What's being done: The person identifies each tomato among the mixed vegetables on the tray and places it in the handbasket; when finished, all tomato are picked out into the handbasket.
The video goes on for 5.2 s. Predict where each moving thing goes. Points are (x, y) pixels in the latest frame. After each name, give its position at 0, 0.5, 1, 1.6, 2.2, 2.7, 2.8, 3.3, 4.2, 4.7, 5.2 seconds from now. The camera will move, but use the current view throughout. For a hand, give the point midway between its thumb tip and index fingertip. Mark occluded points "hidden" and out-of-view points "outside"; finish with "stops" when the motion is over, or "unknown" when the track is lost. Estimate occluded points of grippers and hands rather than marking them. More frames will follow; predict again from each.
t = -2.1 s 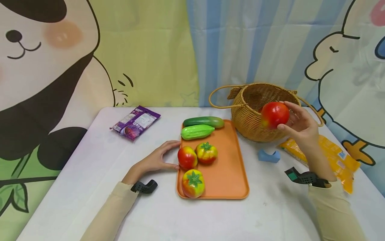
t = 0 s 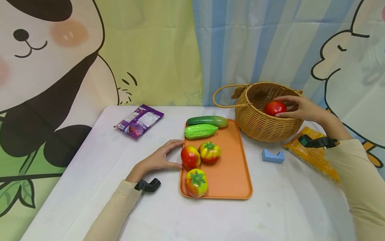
right hand: (277, 108) (275, 110) (274, 111) (275, 111) (277, 109) (274, 111) (272, 112) (268, 112) (238, 129) (224, 140) (214, 148)

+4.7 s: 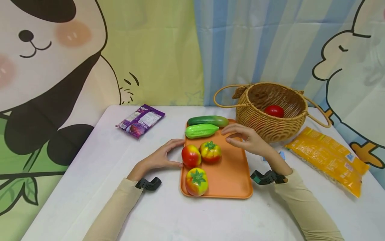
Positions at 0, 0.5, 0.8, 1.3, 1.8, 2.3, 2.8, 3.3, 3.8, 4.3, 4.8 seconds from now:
ribbed yellow-red tomato: (211, 152) (211, 152) (211, 152) (211, 154) (213, 155) (217, 152) (223, 145) (230, 138) (239, 131) (249, 120) (257, 113)
right hand: (225, 139) (215, 147) (210, 148) (207, 155) (210, 156) (214, 153) (221, 145) (229, 139) (238, 132) (248, 121) (257, 112)

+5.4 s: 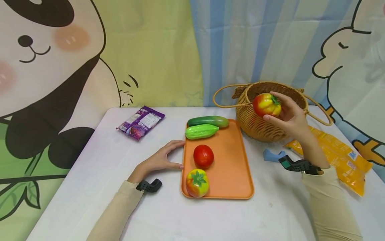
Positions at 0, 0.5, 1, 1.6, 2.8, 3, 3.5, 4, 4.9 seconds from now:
ribbed yellow-red tomato: (267, 106) (272, 102) (265, 99) (263, 101) (259, 103) stops
right hand: (268, 105) (272, 100) (264, 97) (261, 99) (261, 102) (261, 102) (260, 101) (258, 103) (247, 112)

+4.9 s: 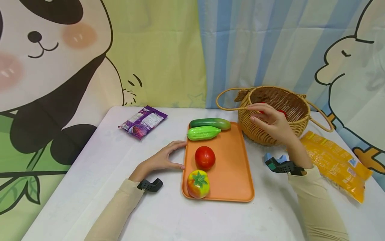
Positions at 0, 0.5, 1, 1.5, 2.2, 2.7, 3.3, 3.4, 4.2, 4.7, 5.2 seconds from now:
red tomato with yellow patch: (205, 158) (205, 158) (205, 158) (205, 158) (204, 158) (207, 155) (220, 140) (222, 138) (238, 122) (251, 112) (255, 107)
right hand: (250, 115) (233, 124) (221, 135) (210, 148) (204, 157) (208, 153) (222, 139) (224, 138) (242, 122) (255, 112) (260, 106)

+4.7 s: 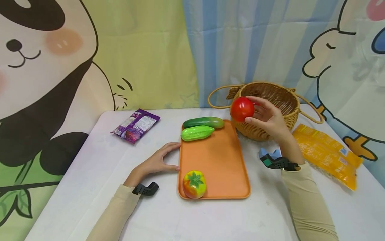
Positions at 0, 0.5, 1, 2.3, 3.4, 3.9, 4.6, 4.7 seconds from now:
red tomato with yellow patch: (242, 109) (246, 104) (252, 97) (253, 101) (254, 105) (254, 106) hidden hidden
right hand: (246, 109) (250, 103) (257, 94) (254, 97) (253, 102) (254, 98) (257, 97) (258, 97)

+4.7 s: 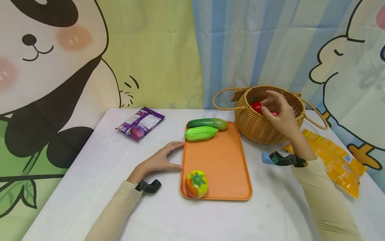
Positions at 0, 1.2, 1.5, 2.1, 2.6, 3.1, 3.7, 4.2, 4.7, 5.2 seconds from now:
yellow-orange tomato with green top: (196, 184) (196, 184) (196, 184) (196, 184) (196, 184) (200, 185) (208, 178) (216, 170) (226, 158) (236, 147)
right hand: (264, 100) (221, 133) (209, 146) (199, 167) (194, 184) (197, 189) (204, 182) (212, 173) (223, 160) (234, 150)

